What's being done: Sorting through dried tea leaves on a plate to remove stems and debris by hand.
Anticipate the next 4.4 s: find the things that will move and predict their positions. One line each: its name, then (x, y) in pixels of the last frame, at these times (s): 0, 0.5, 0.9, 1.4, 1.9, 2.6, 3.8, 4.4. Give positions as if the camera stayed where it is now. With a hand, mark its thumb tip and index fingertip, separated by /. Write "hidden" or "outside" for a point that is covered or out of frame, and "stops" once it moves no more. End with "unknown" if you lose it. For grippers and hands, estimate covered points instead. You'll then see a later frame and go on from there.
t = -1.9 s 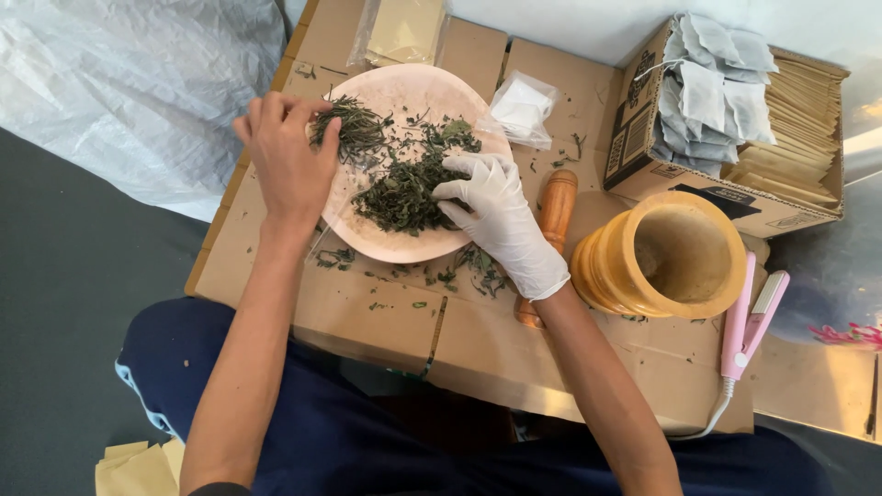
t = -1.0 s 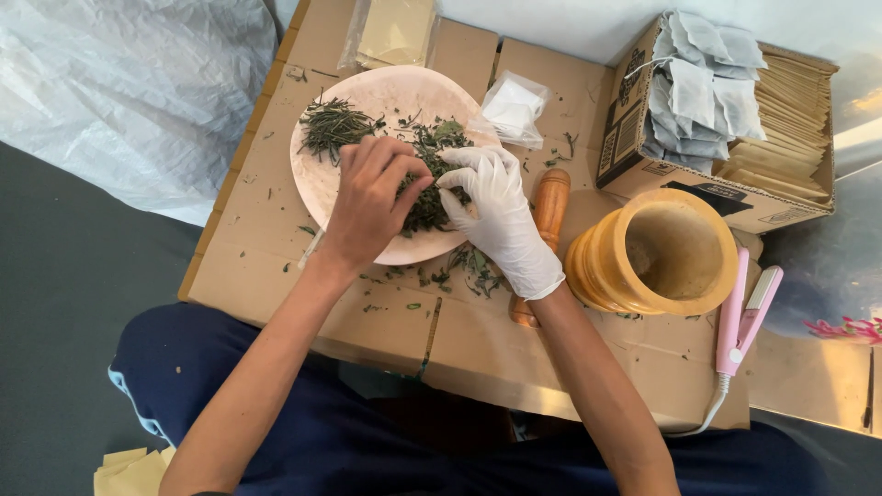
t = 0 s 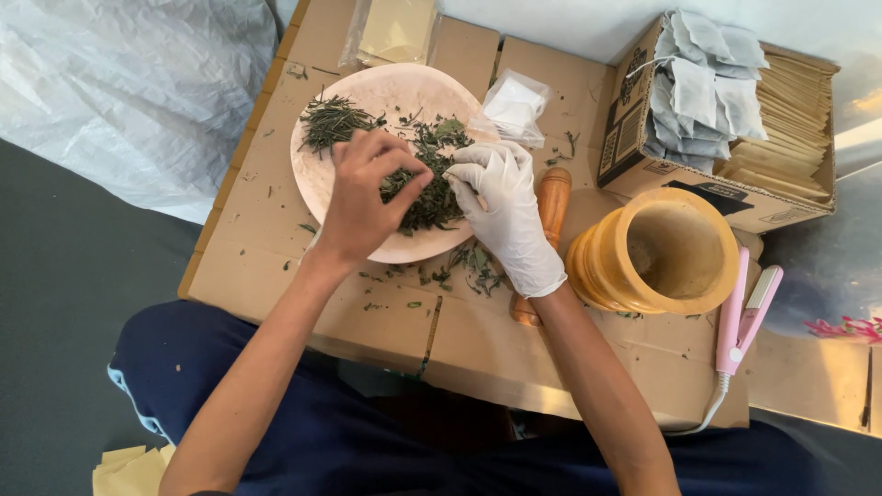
thin dried tea stem: (437, 172) (427, 166) (320, 95) (334, 107) hidden hidden hidden hidden
thin dried tea stem: hidden hidden hidden hidden (427, 174) (441, 178) (358, 113) hidden
left hand: (431, 176)/(426, 177) (427, 171)/(422, 172) (316, 99)/(311, 103) (340, 110)/(330, 101) (425, 173)/(420, 162) (441, 179)/(438, 179) (356, 112)/(358, 113) (411, 152)/(395, 143)
right hand: (450, 177)/(448, 177) (448, 178)/(440, 165) (467, 185)/(437, 165) (452, 196)/(432, 195) (454, 180)/(435, 175) (442, 185)/(446, 180) (450, 174)/(448, 166) (456, 176)/(445, 155)

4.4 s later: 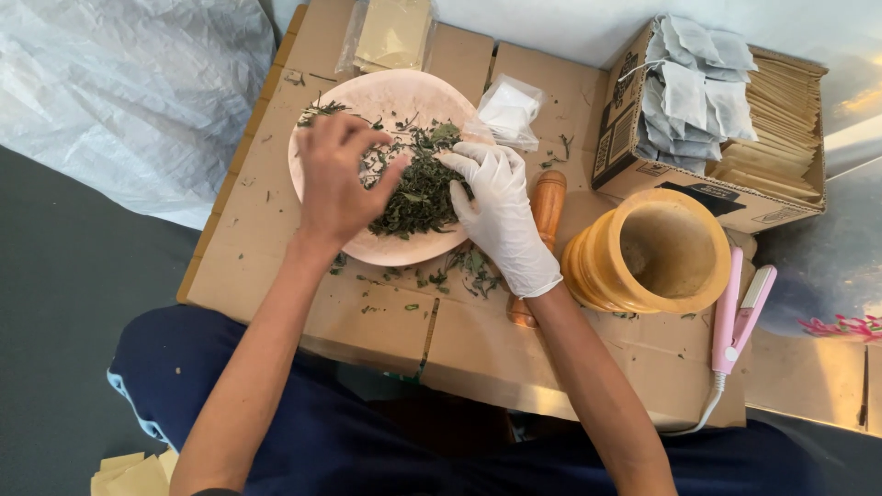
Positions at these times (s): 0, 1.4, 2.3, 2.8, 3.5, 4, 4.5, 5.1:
thin dried tea stem: hidden hidden hidden hidden hidden (432, 189) (431, 179) (318, 108)
left hand: (407, 156)/(391, 147) (424, 189)/(417, 187) (429, 184)/(425, 185) (423, 184)/(421, 188) (434, 188)/(429, 196) (428, 191)/(421, 201) (430, 186)/(427, 176) (314, 114)/(310, 118)
right hand: (452, 180)/(440, 159) (448, 176)/(451, 176) (439, 188)/(439, 172) (457, 170)/(455, 171) (448, 176)/(445, 177) (474, 161)/(473, 163) (449, 174)/(446, 172) (487, 173)/(463, 137)

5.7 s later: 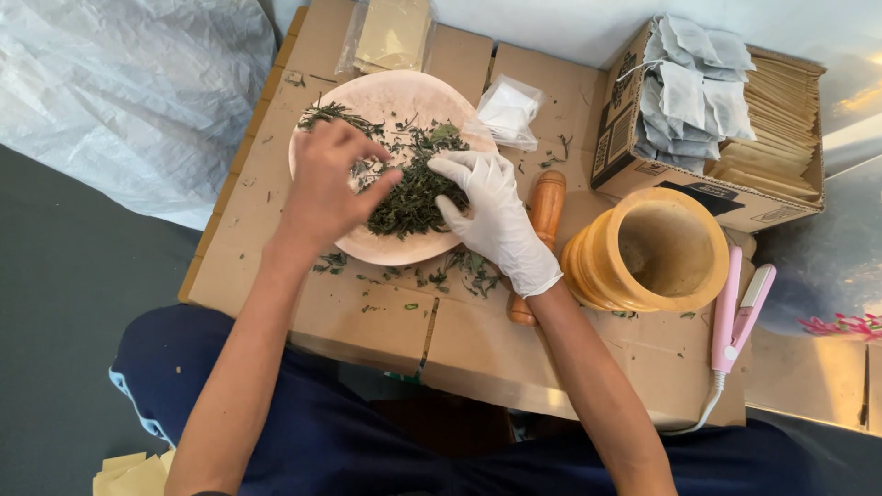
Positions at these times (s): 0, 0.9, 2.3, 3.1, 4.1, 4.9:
thin dried tea stem: hidden hidden hidden (423, 189) (396, 164) (343, 124)
left hand: (400, 174)/(388, 162) (416, 179)/(412, 171) (422, 197)/(413, 189) (421, 193)/(414, 187) (395, 167)/(392, 170) (346, 130)/(338, 118)
right hand: (441, 198)/(429, 161) (445, 186)/(439, 177) (436, 184)/(435, 180) (435, 188)/(433, 183) (438, 190)/(437, 175) (429, 231)/(435, 177)

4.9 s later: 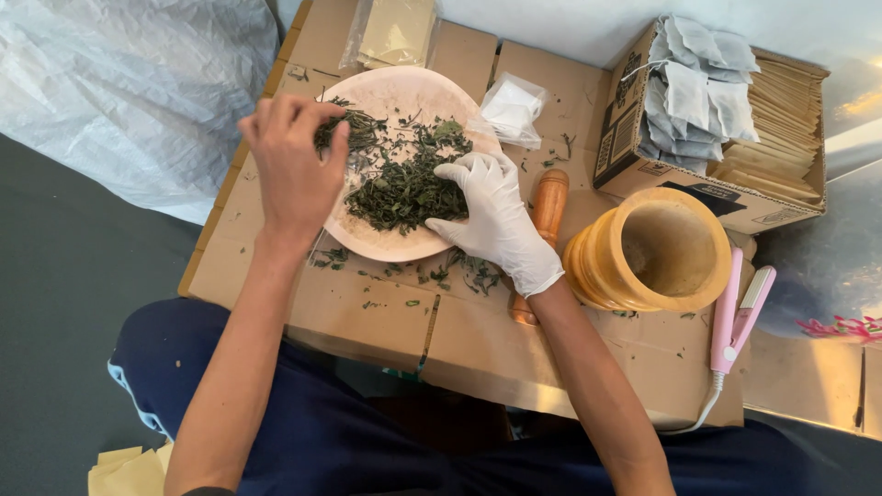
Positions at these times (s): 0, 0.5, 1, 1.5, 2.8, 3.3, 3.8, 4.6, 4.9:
thin dried tea stem: hidden hidden (443, 171) (446, 167) (438, 178) (420, 190) (437, 183) (340, 109) hidden
left hand: (350, 122)/(342, 110) (424, 187)/(425, 171) (430, 195)/(430, 173) (435, 189)/(433, 173) (430, 177)/(428, 177) (416, 197)/(410, 195) (432, 185)/(434, 181) (345, 110)/(332, 106) (431, 181)/(424, 171)
right hand: (431, 226)/(439, 172) (438, 201)/(438, 185) (448, 179)/(453, 165) (452, 176)/(453, 166) (438, 182)/(438, 178) (461, 165)/(463, 163) (436, 180)/(435, 177) (429, 205)/(418, 188) (425, 189)/(424, 184)

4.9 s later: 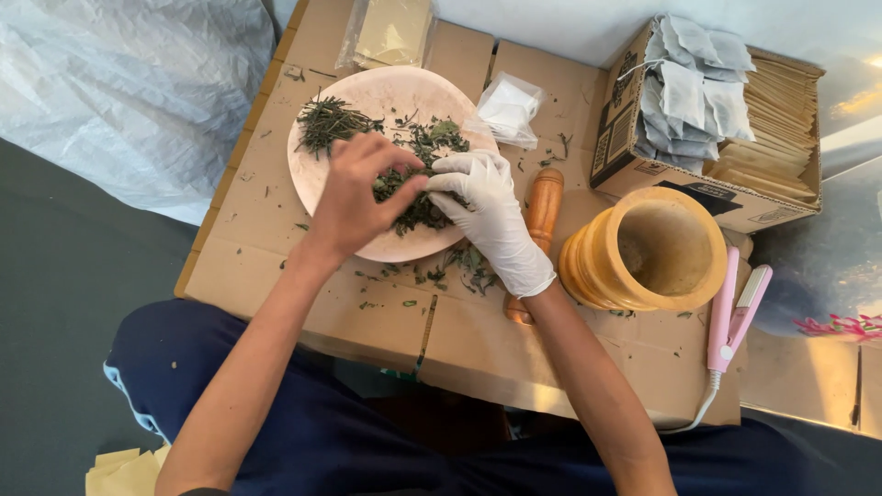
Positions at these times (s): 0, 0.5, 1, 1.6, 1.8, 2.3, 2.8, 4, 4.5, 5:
thin dried tea stem: (427, 186) (432, 188) (419, 183) (420, 185) (417, 181) (433, 171) (381, 136) hidden hidden hidden
left hand: (428, 181)/(420, 171) (431, 191)/(426, 190) (419, 189)/(412, 187) (420, 188)/(411, 188) (415, 183)/(407, 185) (427, 188)/(429, 169) (382, 143)/(384, 143) (394, 161)/(393, 146) (418, 194)/(421, 177) (417, 171)/(419, 161)
right hand: (422, 190)/(421, 184) (429, 189)/(432, 182) (444, 175)/(443, 159) (434, 179)/(448, 158) (439, 169)/(438, 152) (435, 183)/(436, 166) (467, 165)/(451, 170) (459, 179)/(444, 144) (443, 196)/(440, 174) (457, 181)/(449, 156)

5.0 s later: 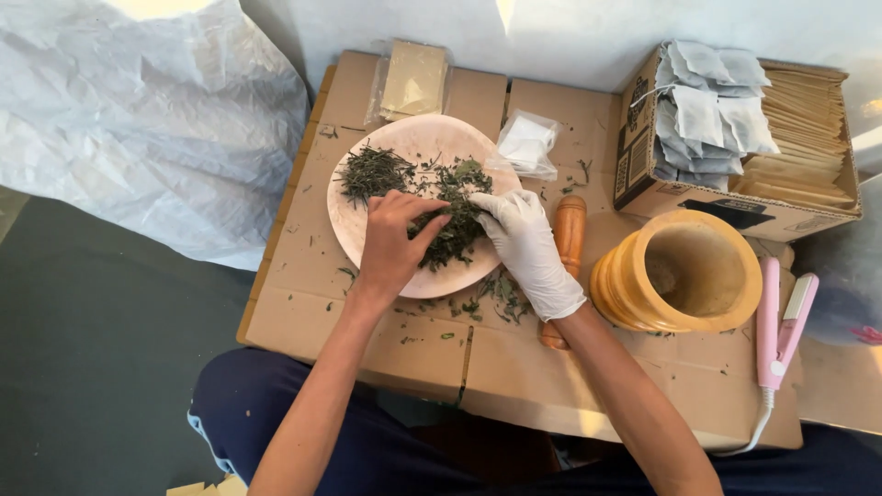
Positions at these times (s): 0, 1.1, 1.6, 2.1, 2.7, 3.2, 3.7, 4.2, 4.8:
left hand: (445, 215)/(447, 205) (452, 220)/(455, 189) (454, 218)/(450, 202) (448, 214)/(444, 200) (456, 223)/(456, 204) (442, 221)/(450, 204) (439, 219)/(450, 203) (457, 229)/(458, 224) (445, 213)/(443, 211)
right hand: (483, 217)/(474, 195) (463, 223)/(459, 210) (460, 225)/(465, 221) (474, 214)/(462, 199) (464, 222)/(465, 222) (469, 217)/(462, 212) stops

